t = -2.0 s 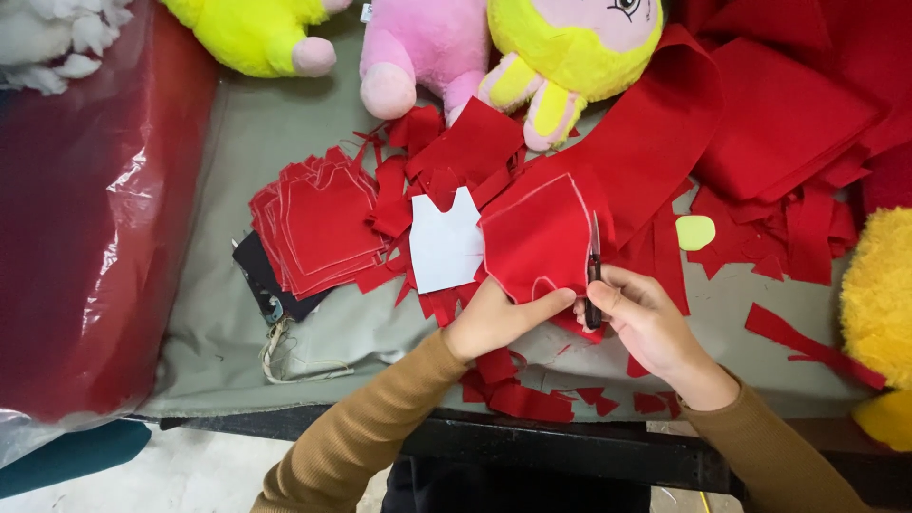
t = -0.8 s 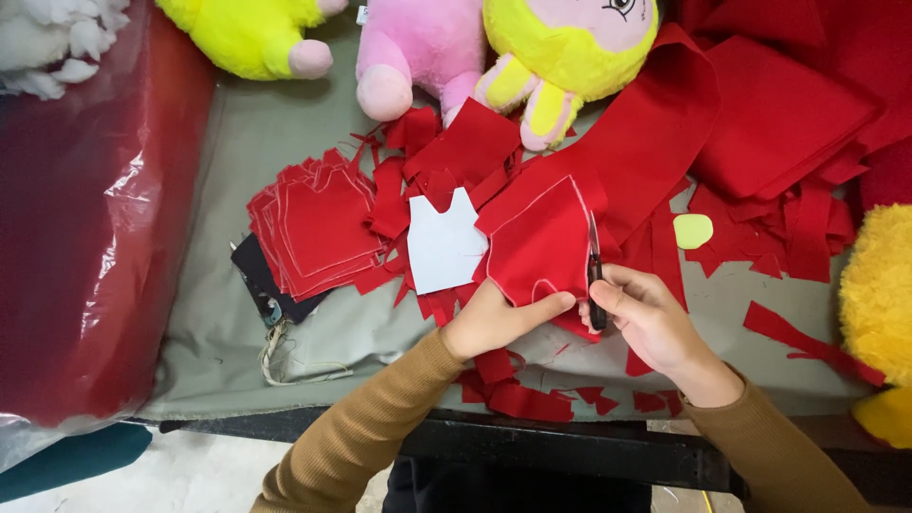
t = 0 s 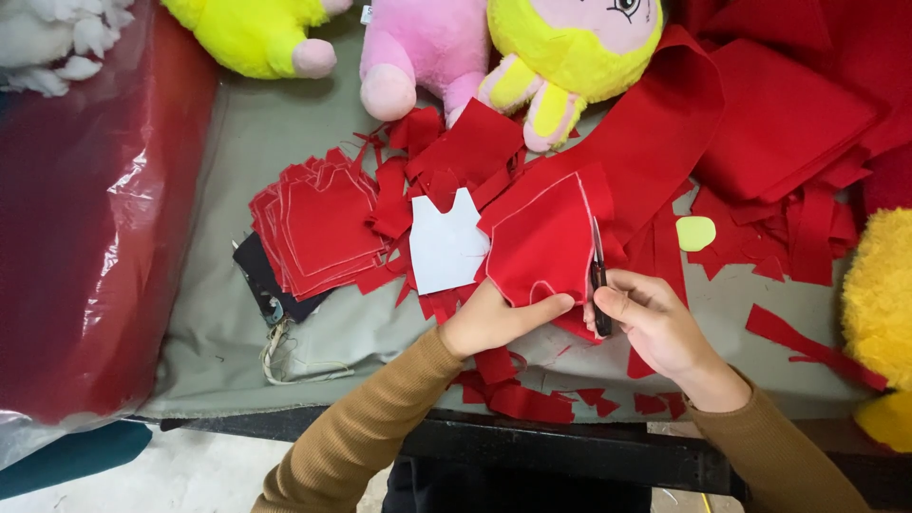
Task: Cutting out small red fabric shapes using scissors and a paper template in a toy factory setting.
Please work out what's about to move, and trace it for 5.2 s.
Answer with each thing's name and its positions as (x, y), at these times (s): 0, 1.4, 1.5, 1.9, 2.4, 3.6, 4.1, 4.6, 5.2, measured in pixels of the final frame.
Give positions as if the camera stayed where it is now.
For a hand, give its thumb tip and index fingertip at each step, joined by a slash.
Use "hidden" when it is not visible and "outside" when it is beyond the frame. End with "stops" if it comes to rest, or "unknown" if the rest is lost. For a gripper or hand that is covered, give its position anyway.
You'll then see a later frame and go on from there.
red fabric piece with white outline: (543, 238) (544, 248) (543, 248) (544, 250) (543, 253) (546, 258) (547, 264) (545, 263) (548, 270)
left hand: (573, 299)/(563, 256) (573, 311)/(572, 273) (574, 312)/(574, 273) (573, 311)/(572, 275) (572, 315)/(573, 286) (572, 322)/(571, 292) (566, 327)/(565, 304) (566, 328)/(567, 305) (562, 333)/(562, 314)
right hand: (597, 291)/(585, 306) (604, 291)/(591, 302) (602, 291)/(589, 302) (603, 290)/(588, 295) (607, 293)/(595, 300) (608, 288)/(598, 305) (609, 288)/(601, 308) stops

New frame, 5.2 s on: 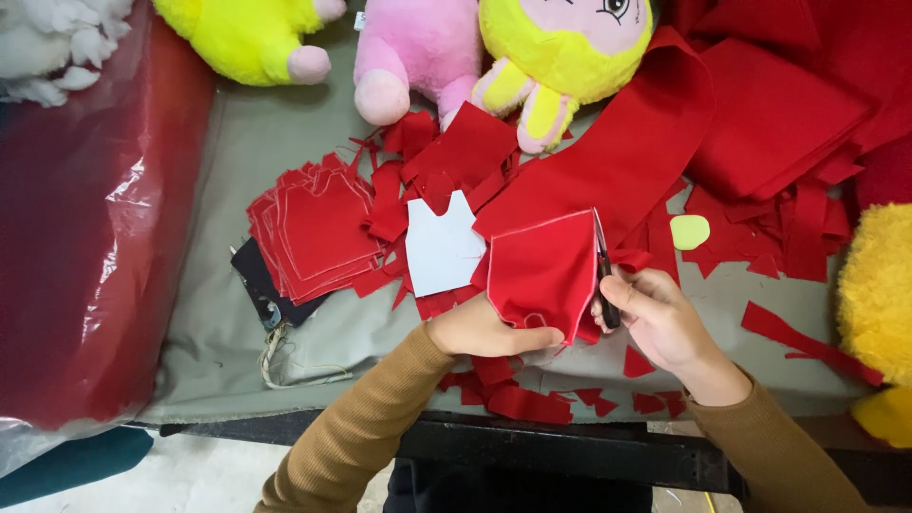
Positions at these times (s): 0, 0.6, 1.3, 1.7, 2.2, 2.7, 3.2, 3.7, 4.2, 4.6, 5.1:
red fabric piece with white outline: (543, 271) (543, 273) (546, 270) (536, 257) (539, 255) (532, 238) (520, 256) (509, 250) (509, 256) (513, 256) (516, 259)
black-handled thread snips: (606, 271) (607, 271) (615, 258) (617, 255) (629, 256) (603, 268) (581, 288) (576, 291) stops
left hand: (558, 332)/(557, 314) (562, 337)/(562, 319) (558, 334)/(561, 311) (558, 319)/(561, 287) (532, 255)/(541, 236) (512, 239)/(521, 225) (553, 254)/(536, 229) (547, 248)/(523, 225) (543, 253)/(515, 236) stops
right hand: (608, 284)/(600, 308) (609, 282)/(598, 301) (617, 268)/(605, 283) (620, 274)/(593, 281) (633, 276)/(607, 283) (606, 286)/(585, 293) (582, 301)/(572, 319) (573, 306)/(566, 325) (571, 310)/(563, 330) (571, 306)/(562, 324) (574, 306)/(556, 314)

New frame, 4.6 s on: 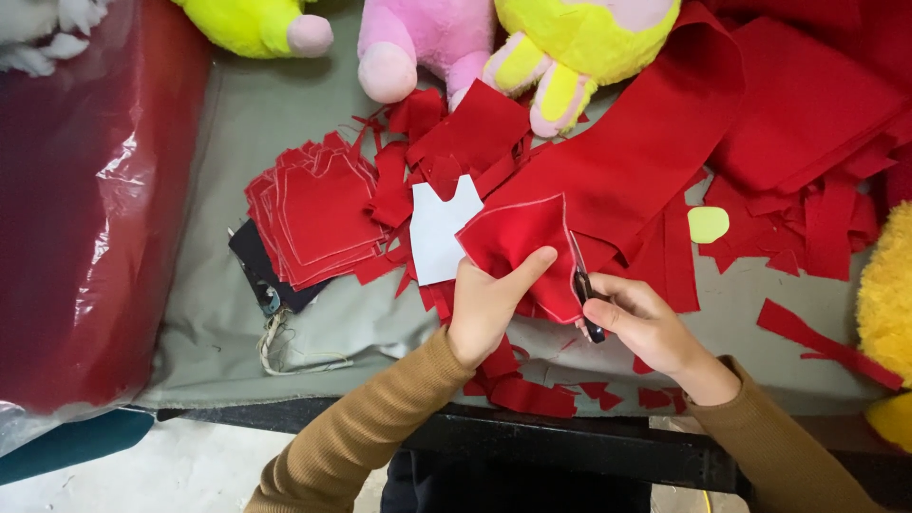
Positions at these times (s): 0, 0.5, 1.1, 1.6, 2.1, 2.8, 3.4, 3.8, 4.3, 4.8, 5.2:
red fabric piece with white outline: (523, 247) (526, 250) (524, 249) (524, 249) (523, 248) (526, 250) (525, 250) (526, 251) (515, 239) (534, 231) (520, 224)
black-handled thread snips: (584, 288) (584, 287) (585, 286) (586, 286) (585, 286) (586, 286) (586, 285) (587, 284) (604, 260) (636, 248) (655, 235)
left hand: (561, 247)/(531, 231) (561, 245)/(527, 229) (561, 245)/(526, 225) (562, 246)/(528, 225) (559, 248)/(525, 228) (561, 250)/(526, 230) (561, 250)/(527, 227) (559, 253)/(529, 228) (548, 239)/(522, 220) (567, 253)/(540, 216) (543, 242)/(524, 226)
right hand: (582, 300)/(571, 318) (584, 299)/(565, 306) (585, 301)/(568, 310) (585, 300)/(572, 312) (585, 303)/(575, 320) (584, 298)/(571, 315) (586, 299)/(574, 313) (587, 297)/(576, 315) (607, 282)/(585, 286) (637, 270)/(605, 264) (643, 259)/(623, 232)

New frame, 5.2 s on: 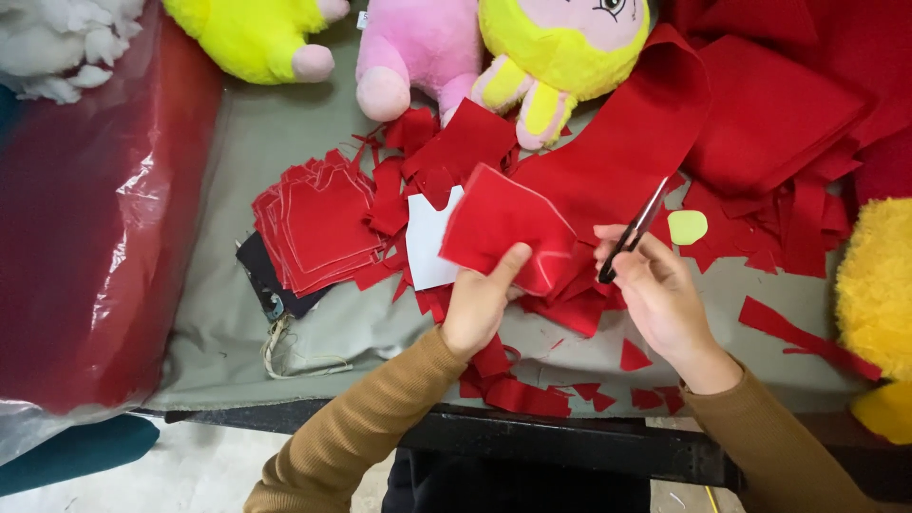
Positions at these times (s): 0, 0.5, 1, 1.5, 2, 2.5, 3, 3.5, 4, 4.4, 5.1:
red fabric piece with white outline: (507, 228) (486, 219) (488, 222) (483, 216) (489, 221) (495, 224) (502, 227) (502, 226) stops
black-handled thread snips: (631, 234) (572, 271) (568, 279) (578, 274) (566, 276) stops
left hand: (527, 243)/(512, 231) (516, 254)/(502, 231) (524, 255)/(507, 222) (530, 261)/(529, 247) (540, 268)/(534, 242) (542, 270)/(538, 245) (546, 271)/(538, 236) (545, 273)/(537, 234) (547, 274)/(538, 232) (549, 274)/(538, 234) (551, 276)/(543, 242)
right hand: (621, 257)/(603, 233) (556, 300)/(552, 278) (563, 302)/(550, 288) (588, 286)/(566, 288) (582, 285)/(557, 297) (583, 287)/(558, 302) (583, 287)/(564, 305) stops

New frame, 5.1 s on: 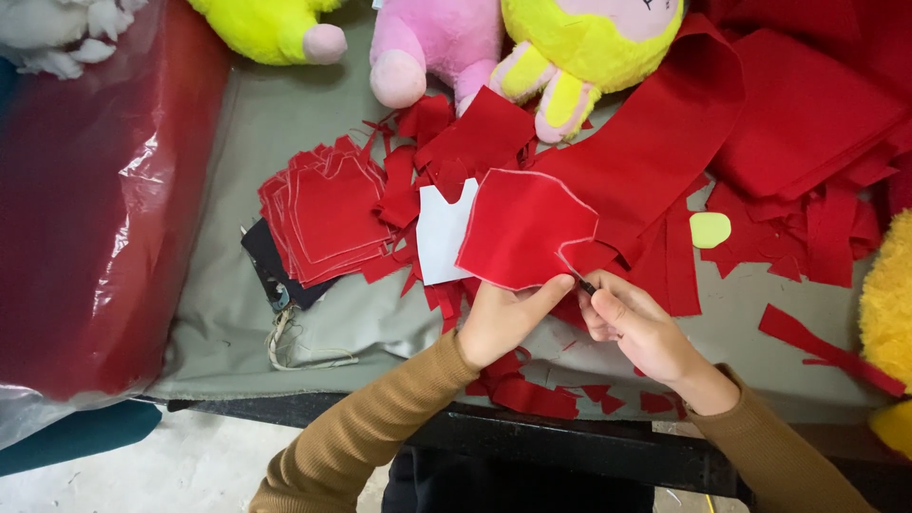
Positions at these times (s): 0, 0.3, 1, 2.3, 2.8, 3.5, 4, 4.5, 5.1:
red fabric piece with white outline: (524, 228) (525, 229) (526, 233) (534, 238) (533, 239) (538, 246) stops
left hand: (568, 277)/(560, 241) (568, 275)/(559, 239) (570, 279)/(564, 244) (575, 285)/(572, 263) (579, 287)/(575, 265) (559, 261)/(544, 236) stops
right hand: (596, 292)/(579, 310) (595, 291)/(581, 310) (594, 289)/(577, 307) (595, 289)/(584, 309) (596, 288)/(583, 306) (596, 288)/(582, 309) (596, 287)/(596, 309) stops

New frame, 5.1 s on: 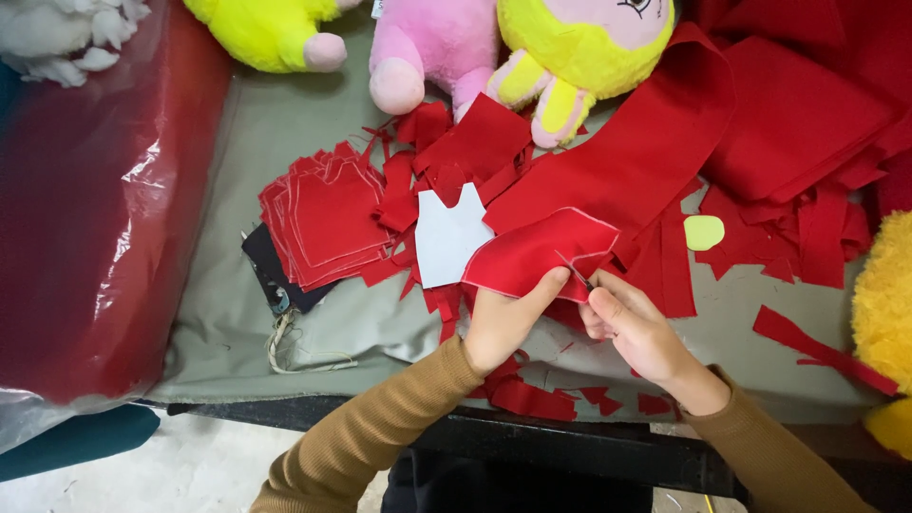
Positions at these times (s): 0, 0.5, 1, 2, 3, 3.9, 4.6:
left hand: (566, 269)/(544, 240) (565, 268)/(546, 243) (572, 275)/(552, 250) (523, 249)/(509, 220) (574, 275)/(540, 233) (572, 278)/(549, 250) (573, 277)/(551, 246)

